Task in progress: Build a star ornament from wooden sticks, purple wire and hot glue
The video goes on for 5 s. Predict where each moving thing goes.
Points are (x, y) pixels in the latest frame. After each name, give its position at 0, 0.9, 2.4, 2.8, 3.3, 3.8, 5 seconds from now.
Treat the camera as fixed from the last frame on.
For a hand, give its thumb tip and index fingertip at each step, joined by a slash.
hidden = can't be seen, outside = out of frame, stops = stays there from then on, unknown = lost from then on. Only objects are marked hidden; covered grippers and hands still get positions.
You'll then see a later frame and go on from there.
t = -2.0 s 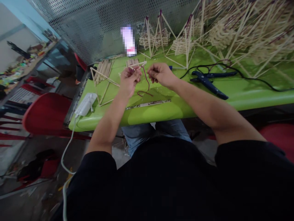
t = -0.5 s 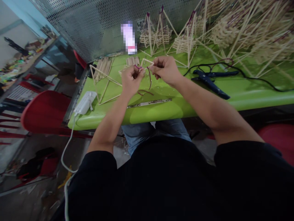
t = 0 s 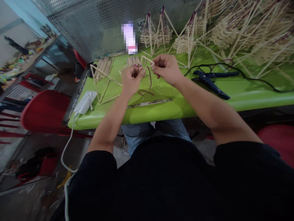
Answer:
small wooden stick triangle: (146, 62) (144, 61) (112, 50) (114, 50) (143, 64) (140, 63) (140, 64)
purple wire piece: (150, 77) (149, 82) (125, 54) (125, 61) (147, 82) stops
purple wire piece: (146, 91) (146, 91) (165, 71) (177, 64) (161, 63) (155, 71) (144, 72)
left hand: (146, 67)/(142, 73) (145, 65)/(141, 71) (113, 57)/(115, 62) (115, 54)/(119, 61) (142, 69)/(139, 74) (141, 67)/(137, 71) (140, 70)/(136, 71)
right hand: (147, 70)/(152, 66) (140, 75)/(149, 76) (160, 47)/(168, 58) (175, 36)/(180, 47) (157, 61)/(162, 55) (152, 75)/(147, 60) (152, 83)/(143, 78)

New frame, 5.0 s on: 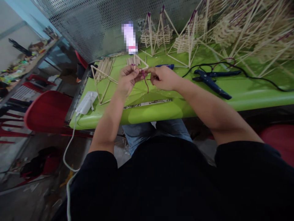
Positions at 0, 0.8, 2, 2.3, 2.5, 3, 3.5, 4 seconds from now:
small wooden stick triangle: (140, 64) (141, 65) (146, 72) (145, 71) (146, 66) (144, 69) (144, 75) (146, 80)
purple wire piece: (146, 82) (146, 82) (151, 87) (150, 86) (149, 85) (149, 86) (150, 86) (144, 91)
purple wire piece: (144, 72) (145, 73) (163, 82) (163, 83) (164, 82) (161, 85) (162, 85) (156, 83)
left hand: (140, 70)/(137, 71) (141, 70)/(138, 73) (148, 77)/(142, 79) (147, 76)/(142, 77) (142, 69)/(138, 69) (151, 74)/(145, 76) stops
right hand: (152, 83)/(144, 78) (153, 81)/(145, 77) (146, 73)/(152, 73) (146, 76)/(151, 75) (146, 72)/(152, 72) (145, 75)/(151, 75) (144, 77)/(151, 77) (144, 74)/(153, 74)

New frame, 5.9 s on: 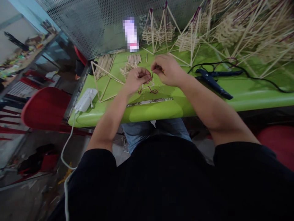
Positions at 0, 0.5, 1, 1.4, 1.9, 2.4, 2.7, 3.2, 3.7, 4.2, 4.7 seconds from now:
left hand: (154, 76)/(149, 76) (156, 80)/(150, 79) (151, 72)/(146, 73) (154, 76)/(147, 75) (153, 76)/(147, 75) (155, 75)/(146, 76) (155, 77)/(147, 76) (154, 75)/(146, 76) (153, 72)/(146, 73) (149, 70)/(144, 73) (148, 69)/(143, 74)
right hand: (151, 72)/(151, 73) (147, 73)/(147, 72) (147, 70)/(153, 71) (147, 78)/(151, 77) (146, 77)/(152, 76) (149, 80)/(153, 78) (149, 78)/(154, 76) (146, 76)/(152, 73) (146, 80)/(150, 76) (145, 75)/(152, 73) (147, 70)/(153, 69)

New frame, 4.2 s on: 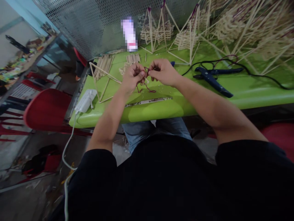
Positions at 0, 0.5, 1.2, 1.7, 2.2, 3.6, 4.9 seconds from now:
left hand: (148, 70)/(143, 72) (146, 69)/(141, 73) (150, 74)/(142, 76) (150, 72)/(145, 74) (154, 78)/(148, 79) (147, 71)/(142, 71) (149, 69)/(143, 69)
right hand: (143, 75)/(151, 73) (146, 69)/(152, 68) (142, 71)/(149, 73) (147, 62)/(152, 57) (143, 68)/(145, 65) (147, 75)/(149, 77) (144, 75)/(150, 76)

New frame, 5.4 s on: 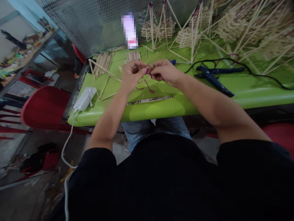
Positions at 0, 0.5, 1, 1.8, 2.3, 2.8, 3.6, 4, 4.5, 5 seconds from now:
small wooden stick triangle: (145, 75) (145, 74) (145, 74) (146, 74) (148, 75) (149, 72) (141, 73) (140, 69) (141, 72) (143, 74)
purple wire piece: (139, 88) (139, 89) (139, 88) (140, 87) (141, 85) (143, 84) (142, 86) (141, 85) stops
purple wire piece: (147, 83) (149, 83) (148, 82) (150, 82) (152, 81) (149, 68) (146, 72) stops
left hand: (149, 67)/(144, 68) (150, 66)/(145, 68) (147, 65)/(145, 67) (149, 66)/(143, 67) (149, 71)/(144, 68) (142, 64)/(138, 64) (138, 60)/(133, 64) (145, 66)/(139, 63) (147, 66)/(140, 65) (146, 66)/(144, 69)
right hand: (144, 74)/(151, 73) (141, 72)/(152, 73) (144, 72)/(149, 72) (143, 70)/(149, 71) (146, 74)/(151, 73) (147, 68)/(155, 71) (145, 77)/(154, 77) (143, 70)/(153, 71) (140, 80)/(151, 75) (140, 70)/(152, 70)

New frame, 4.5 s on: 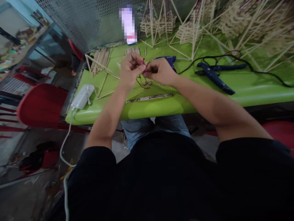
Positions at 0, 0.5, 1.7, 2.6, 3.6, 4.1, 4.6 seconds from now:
small wooden stick triangle: (140, 69) (143, 70) (143, 70) (143, 70) (143, 69) (139, 63) (138, 63)
left hand: (146, 62)/(140, 62) (146, 62)/(143, 66) (146, 65)/(144, 69) (147, 63)/(143, 70) (148, 64)/(144, 68) (143, 59)/(140, 63) (143, 59)/(138, 63)
right hand: (139, 77)/(150, 72) (140, 67)/(152, 67) (140, 67)/(151, 70) (142, 63)/(153, 67) (144, 60)/(155, 63) (142, 76)/(151, 77) (143, 80)/(152, 81)

